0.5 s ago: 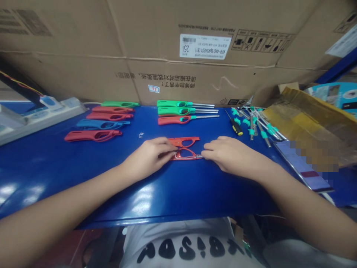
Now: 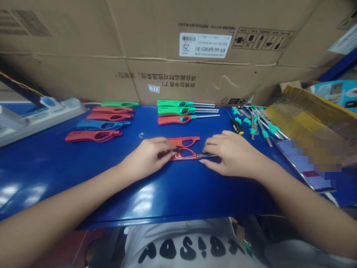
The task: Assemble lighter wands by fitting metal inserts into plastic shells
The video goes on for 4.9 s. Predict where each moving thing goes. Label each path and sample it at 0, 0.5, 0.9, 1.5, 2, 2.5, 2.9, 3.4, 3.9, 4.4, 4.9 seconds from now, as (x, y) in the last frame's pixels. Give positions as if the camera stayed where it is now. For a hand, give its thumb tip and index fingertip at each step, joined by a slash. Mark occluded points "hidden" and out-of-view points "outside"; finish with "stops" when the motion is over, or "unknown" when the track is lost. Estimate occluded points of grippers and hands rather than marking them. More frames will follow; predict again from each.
red lighter shell half (base): (178, 156) (177, 156) (177, 158) (177, 159) (178, 158) (180, 159) (181, 162) (184, 161) stops
metal wand tube with green collar: (210, 156) (204, 157) (204, 159) (203, 159) (205, 159) (207, 157) (208, 156) (210, 158) (208, 156) (208, 158) (212, 155)
left hand: (174, 152)/(179, 151) (175, 153)/(178, 154) (176, 154)/(180, 154) (176, 155)/(179, 155) (176, 158)/(177, 156) (173, 163)/(181, 155) (179, 166)/(187, 157) (180, 167)/(185, 162) (177, 168)/(190, 165) (172, 170)/(189, 166) (171, 169)/(188, 165)
right hand: (202, 160)/(207, 156) (192, 157)/(191, 155) (190, 162)/(191, 160) (191, 162)/(194, 162) (192, 161)/(195, 161) (194, 159)/(198, 159) (193, 157)/(196, 160) (200, 163)/(199, 162) (206, 160)/(204, 160) (203, 162)/(199, 165) (210, 157)/(209, 159)

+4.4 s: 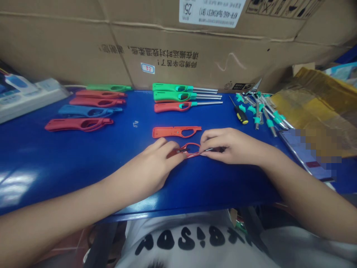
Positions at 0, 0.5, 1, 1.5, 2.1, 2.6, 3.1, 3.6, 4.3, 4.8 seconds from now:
metal wand tube with green collar: (212, 150) (215, 146) (219, 147) (227, 146) stops
green plastic trigger: hidden hidden hidden hidden hidden (244, 101) (210, 125) (207, 127) (190, 147) (188, 149)
left hand: (170, 162)/(189, 157) (170, 162)/(187, 157) (170, 157)/(186, 154) (176, 156)/(182, 150) (177, 157)/(185, 148) stops
right hand: (205, 153)/(201, 157) (212, 148)/(210, 150) (212, 141)/(212, 139) (239, 123)/(236, 114) (245, 112)/(240, 108) (238, 107)/(244, 100) (211, 128)/(207, 121) (210, 132)/(213, 133) (196, 149)/(197, 153) (198, 152)/(197, 155)

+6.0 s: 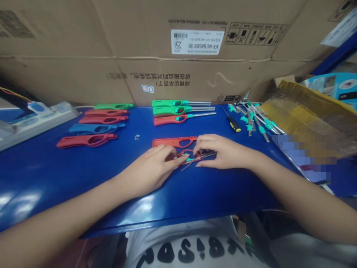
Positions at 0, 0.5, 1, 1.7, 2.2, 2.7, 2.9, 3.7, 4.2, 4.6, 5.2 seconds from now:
red lighter shell half (base): (181, 158) (181, 157) (180, 157) (179, 160) (180, 159) (180, 159) (180, 160) (180, 162) (178, 162) (177, 164) (177, 166)
metal wand tube with green collar: (211, 154) (210, 155) (211, 150) (221, 151) (221, 151) (221, 151) (221, 151) (221, 151) (228, 149) (228, 146) (228, 146)
small white valve with thin stem: hidden hidden hidden hidden hidden hidden (240, 114) (178, 151) (174, 152) (165, 147) (170, 147)
left hand: (176, 166)/(188, 157) (173, 166)/(186, 157) (172, 165)/(185, 156) (169, 165)/(179, 158) (173, 164)/(181, 158) (172, 165)/(182, 158) (173, 165)/(183, 158) (182, 158)/(188, 158) (180, 149)/(179, 149) (171, 144)/(174, 146) (175, 145)/(180, 141)
right hand: (197, 165)/(195, 158) (200, 160)/(198, 161) (200, 153)/(199, 152) (241, 116)/(243, 112) (237, 114)/(232, 107) (234, 116)/(233, 116) (237, 117)/(237, 116) (182, 159)/(181, 158) (190, 172)/(179, 163) (191, 165)/(188, 165) (192, 164)/(189, 168)

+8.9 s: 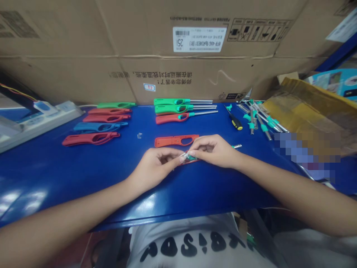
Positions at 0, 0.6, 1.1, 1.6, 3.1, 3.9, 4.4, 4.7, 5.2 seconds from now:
red lighter shell half (base): (186, 162) (186, 162) (186, 162) (186, 162) (179, 160) stops
metal wand tube with green collar: (235, 147) (235, 147) (235, 147) (235, 147) (238, 148) (233, 147) (230, 149) (236, 147) (208, 154)
left hand: (186, 159)/(187, 156) (186, 158)/(186, 155) (187, 157)/(187, 155) (186, 157)/(187, 155) (178, 163)/(179, 160) (173, 165)/(171, 162) (175, 164)/(172, 165) (174, 165)/(177, 164) (174, 163)/(175, 162)
right hand: (189, 154)/(190, 156) (189, 154)/(190, 154) (189, 152)/(190, 152) (188, 153)/(190, 153) (190, 144)/(189, 149) (193, 166)/(182, 160) (194, 173)/(181, 164) (195, 159)/(188, 157) (197, 157)/(188, 156)

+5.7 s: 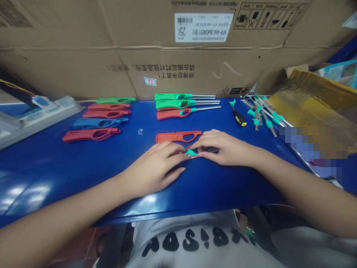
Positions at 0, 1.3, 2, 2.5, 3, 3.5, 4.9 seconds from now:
red lighter shell half (cover): (178, 137) (183, 137) (184, 151) (184, 153) (184, 153) (184, 148) (183, 156)
metal wand tube with green collar: (212, 150) (217, 150) (218, 149) (228, 148) (239, 146) (250, 144) (244, 140)
left hand: (183, 168)/(193, 159) (174, 149)/(184, 139) (175, 160)/(179, 151) (175, 161)/(178, 154) (175, 161)/(178, 154) (178, 155)/(180, 150) (184, 166)/(179, 159)
right hand: (200, 154)/(191, 152) (202, 135)/(204, 133) (198, 155)/(191, 142) (198, 158)/(192, 147) (197, 159)/(189, 148) (197, 153)/(199, 150) (198, 159)/(191, 154)

